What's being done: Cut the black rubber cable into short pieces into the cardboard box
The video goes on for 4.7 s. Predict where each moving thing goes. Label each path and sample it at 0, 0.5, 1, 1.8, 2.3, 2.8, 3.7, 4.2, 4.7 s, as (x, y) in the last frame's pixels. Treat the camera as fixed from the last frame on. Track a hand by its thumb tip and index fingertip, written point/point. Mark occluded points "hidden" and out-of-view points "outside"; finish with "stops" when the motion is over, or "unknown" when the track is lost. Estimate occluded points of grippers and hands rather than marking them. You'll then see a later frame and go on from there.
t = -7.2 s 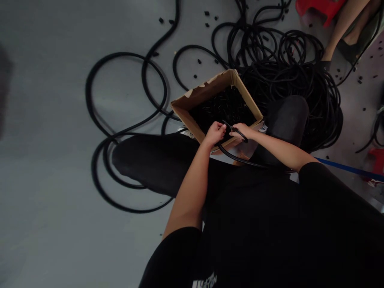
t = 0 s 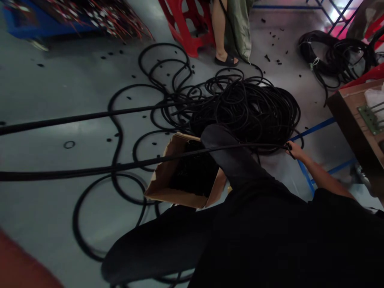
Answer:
black-handled scissors: (289, 148) (187, 175) (150, 165) (264, 68) (263, 132) (278, 130) (213, 189) (211, 188) (210, 187)
long black rubber cable: (162, 160) (137, 166) (162, 179) (145, 147) (176, 174) (208, 187) (203, 193) (195, 192) (187, 190)
right hand: (283, 147)/(286, 145) (163, 189)/(172, 179) (107, 154)/(135, 152) (261, 53)/(263, 59) (254, 124)/(260, 124) (273, 129)/(277, 125) (201, 203)/(206, 188) unknown

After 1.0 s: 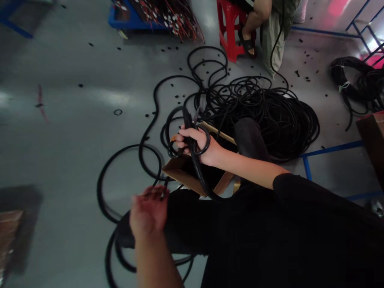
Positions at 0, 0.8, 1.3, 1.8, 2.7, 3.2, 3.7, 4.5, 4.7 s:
black-handled scissors: (190, 142) (299, 83) (281, 141) (296, 141) (226, 181) (224, 180) (223, 179) (218, 165) (219, 165)
long black rubber cable: (194, 157) (189, 127) (199, 158) (221, 178) (216, 182) (210, 179) (204, 175) (203, 169) (203, 168)
left hand: (136, 190)/(151, 190) (140, 179)/(123, 180) (147, 198)/(148, 188) (162, 207)/(170, 201) (159, 216)/(175, 200) unknown
right hand: (166, 124)/(182, 128) (300, 70)/(301, 75) (274, 131)/(280, 132) (291, 140)/(296, 137) (213, 191)/(219, 179) unknown

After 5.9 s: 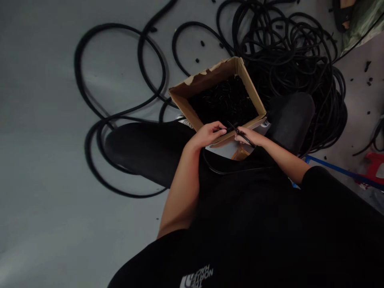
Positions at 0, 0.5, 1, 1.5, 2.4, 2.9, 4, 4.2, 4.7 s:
left hand: (229, 131)/(224, 131) (221, 124)/(219, 131) (221, 125)/(220, 122) (230, 129)/(223, 126) (228, 124)/(221, 124) (230, 122)/(221, 121) (229, 125)/(222, 124) (229, 124)/(222, 124) (225, 121)/(221, 119)
right hand: (234, 138)/(237, 137) (234, 135)/(239, 135) (230, 136)/(234, 134) (228, 133)/(233, 132) (233, 133)/(236, 133) (228, 135)/(230, 131) (232, 134)/(235, 133) (233, 134)/(236, 134) (223, 130)/(228, 130)

